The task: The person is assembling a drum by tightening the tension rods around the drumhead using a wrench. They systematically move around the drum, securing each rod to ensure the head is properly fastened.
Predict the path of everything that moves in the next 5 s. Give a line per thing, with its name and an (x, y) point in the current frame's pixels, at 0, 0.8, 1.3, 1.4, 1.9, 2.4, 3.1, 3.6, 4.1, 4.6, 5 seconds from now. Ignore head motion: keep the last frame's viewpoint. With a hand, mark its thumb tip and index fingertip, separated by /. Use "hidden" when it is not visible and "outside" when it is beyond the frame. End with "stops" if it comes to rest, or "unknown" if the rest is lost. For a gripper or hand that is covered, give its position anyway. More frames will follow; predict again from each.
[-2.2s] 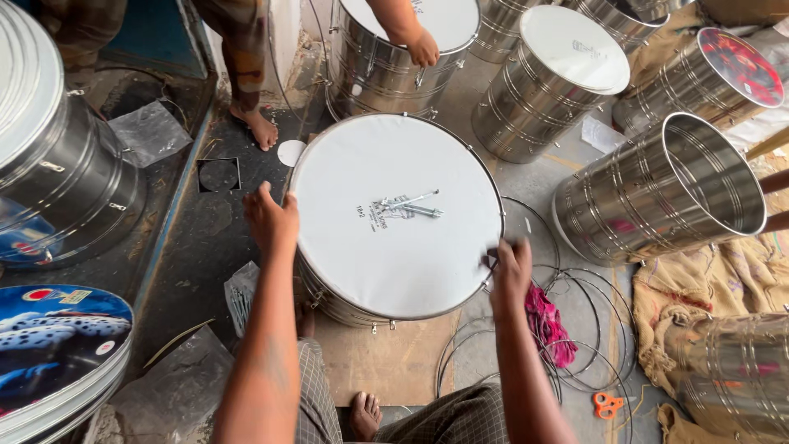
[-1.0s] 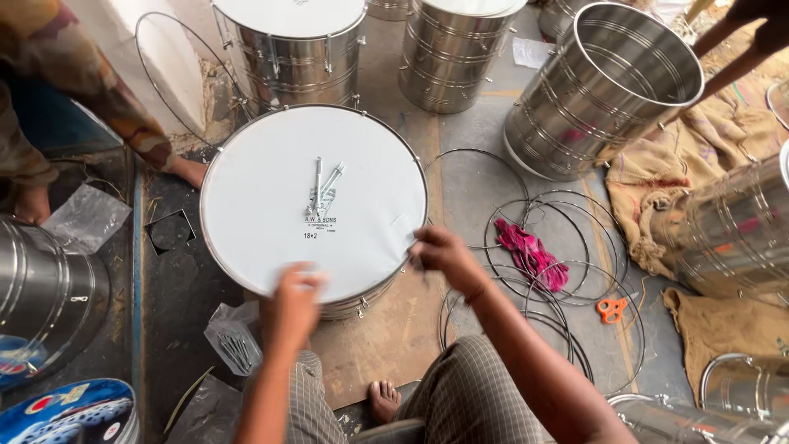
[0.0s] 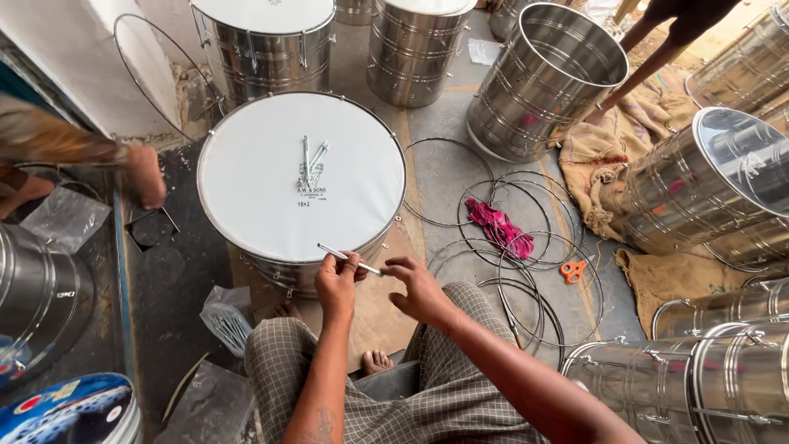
silver hooked tension rod: (350, 259) (384, 245) (401, 246) (397, 245) (389, 241) (395, 218) (391, 208) (389, 218) hidden hidden hidden
left hand: (355, 254)/(355, 256) (376, 245)/(367, 246) (379, 201)/(373, 201) (383, 197)/(378, 197) (387, 194)/(382, 194) (386, 192)/(381, 193) (399, 203)/(392, 194) (398, 199)/(392, 195) stops
right hand: (391, 293)/(382, 273) (397, 263)/(395, 248) (404, 255)/(399, 253) (401, 252)/(395, 251) (395, 253)/(394, 249) (390, 224)/(392, 214) (395, 215)/(397, 211) (398, 222)/(399, 209) (391, 226)/(393, 218) (390, 222)/(393, 215) (389, 216)/(391, 218)

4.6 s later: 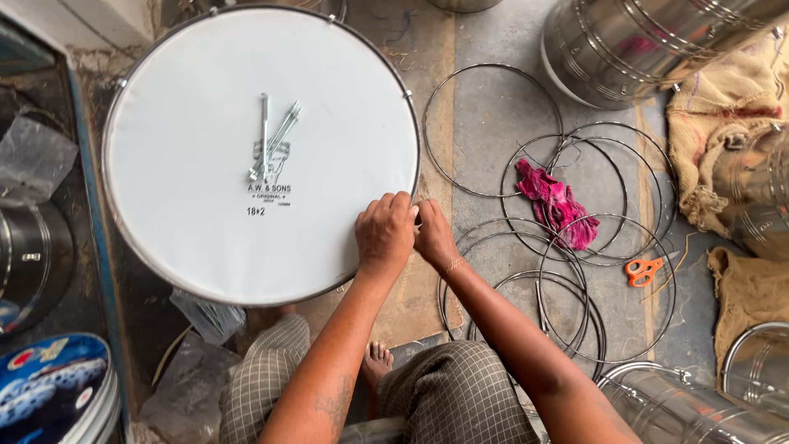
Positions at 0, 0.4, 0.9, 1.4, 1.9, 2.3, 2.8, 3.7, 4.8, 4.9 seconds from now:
silver hooked tension rod: (265, 136) (265, 136) (265, 136) (265, 136) (265, 136) (287, 153) (271, 201) (266, 197) (301, 200) (347, 195)
left hand: (413, 209)/(405, 204) (412, 208)/(403, 207) (412, 204)/(403, 206) (412, 204)/(406, 207) (304, 183)/(302, 186) (295, 182)/(281, 186) (300, 192)/(297, 197) (299, 196)/(296, 203) (282, 203)/(279, 204) (193, 186)/(189, 183)
right hand: (410, 222)/(415, 212) (410, 213)/(413, 214) (411, 211)/(412, 214) (414, 211)/(416, 212) (336, 154)/(337, 146) (317, 174)/(320, 174) (316, 235)/(322, 216) (336, 237)/(323, 211) (340, 232)/(338, 212) (366, 231)/(370, 219)

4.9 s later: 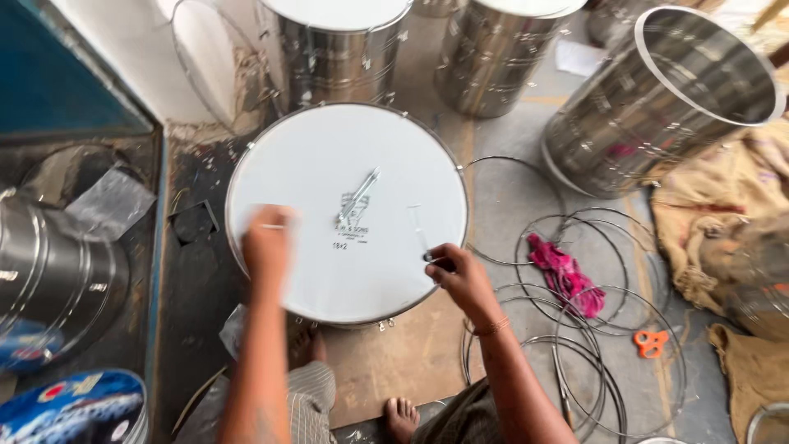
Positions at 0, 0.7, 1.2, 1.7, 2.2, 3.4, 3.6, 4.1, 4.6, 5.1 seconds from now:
silver hooked tension rod: (420, 234) (469, 230) (497, 265) (479, 305) (459, 314) (450, 309) (450, 310) (454, 276) hidden hidden
left hand: (290, 218)/(286, 216) (246, 242)/(240, 248) (364, 286)/(352, 268) (447, 282)/(439, 271) (449, 276)/(440, 267) (451, 277)/(441, 266) (451, 277)/(441, 265) (455, 281)/(442, 267) (459, 274)/(447, 257) (455, 265)/(447, 261)
right hand: (426, 268)/(429, 259) (458, 245)/(460, 246) (490, 268)/(487, 264) (472, 311)/(471, 307) (453, 318)/(446, 312) (440, 314)/(445, 307) (440, 314)/(446, 308) (442, 285)/(446, 274) (453, 273)/(454, 266) (441, 282)/(446, 271)

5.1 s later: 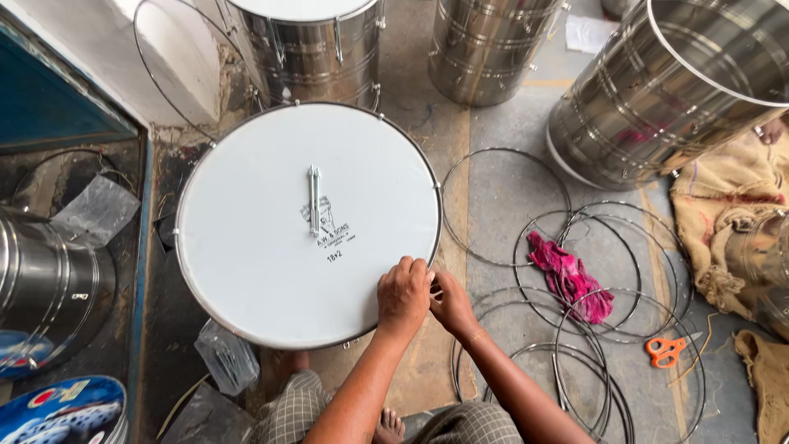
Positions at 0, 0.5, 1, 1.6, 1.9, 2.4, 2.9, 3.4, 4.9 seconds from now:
silver hooked tension rod: (314, 199) (314, 199) (314, 199) (314, 199) (314, 199) (314, 199) (314, 199) (314, 199) (335, 247)
left hand: (432, 276)/(422, 272) (432, 273)/(423, 270) (435, 275)/(424, 267) (435, 275)/(422, 271) (436, 275)/(421, 271) (435, 275)/(420, 275) (435, 275)/(423, 272) (325, 242)/(315, 232) (345, 247)/(341, 251)
right hand: (424, 291)/(428, 279) (431, 287)/(432, 279) (437, 282)/(442, 272) (430, 290)/(439, 283) (428, 291)/(434, 286) (428, 284)/(432, 282) (431, 280)/(434, 283) (364, 235)/(367, 225) (360, 294)/(364, 270)

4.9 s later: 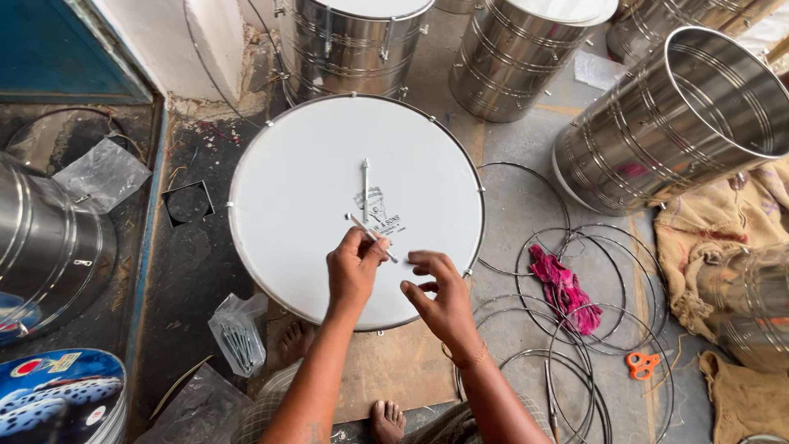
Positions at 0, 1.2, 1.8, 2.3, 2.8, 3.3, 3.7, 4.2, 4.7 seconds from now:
silver hooked tension rod: (371, 238) (458, 281) (504, 266) (514, 280) (488, 316) (488, 311) (478, 308) (420, 359) (412, 330)
left hand: (387, 239)/(382, 242) (258, 233)/(223, 229) (267, 277)/(269, 286) outside outside outside outside (406, 331)/(403, 312) (414, 321)/(410, 304)
right hand: (400, 284)/(404, 262) (443, 309)/(446, 306) (487, 267)/(485, 261) (493, 278)/(491, 283) (476, 326)/(480, 312) (475, 313)/(475, 308) (463, 321)/(464, 310) (413, 362)/(417, 357) (409, 336)/(411, 333)

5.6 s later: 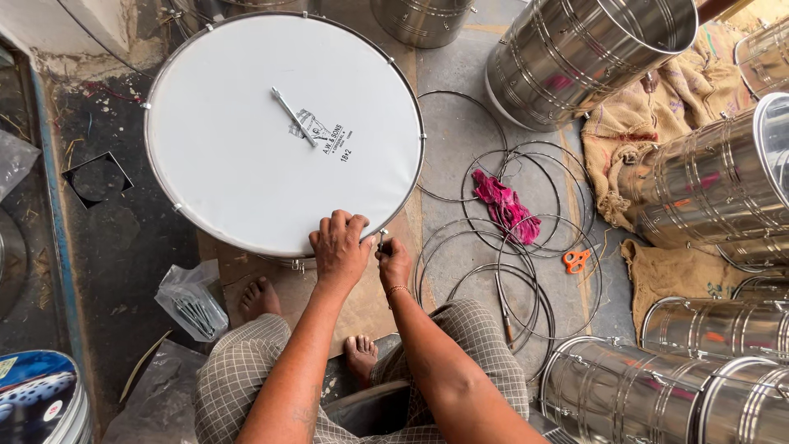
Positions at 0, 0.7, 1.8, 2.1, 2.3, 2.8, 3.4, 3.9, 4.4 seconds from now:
silver hooked tension rod: (381, 243) (397, 225) (393, 219) hidden hidden hidden hidden hidden hidden
left hand: (372, 241)/(365, 224) (373, 240)/(367, 221) (397, 222)/(390, 215) (396, 218)/(386, 214) (395, 219)/(387, 213) (397, 217)/(390, 210) (398, 219)/(392, 212) (398, 217)/(392, 214) (401, 208)/(395, 204)
right hand: (382, 254)/(383, 249) (391, 222)/(394, 225) (393, 226)/(396, 221) (389, 237)/(395, 230) (386, 242)/(390, 239) (393, 240)/(398, 233) (386, 236)/(392, 233) (385, 235)/(391, 235) (386, 229)/(390, 221)

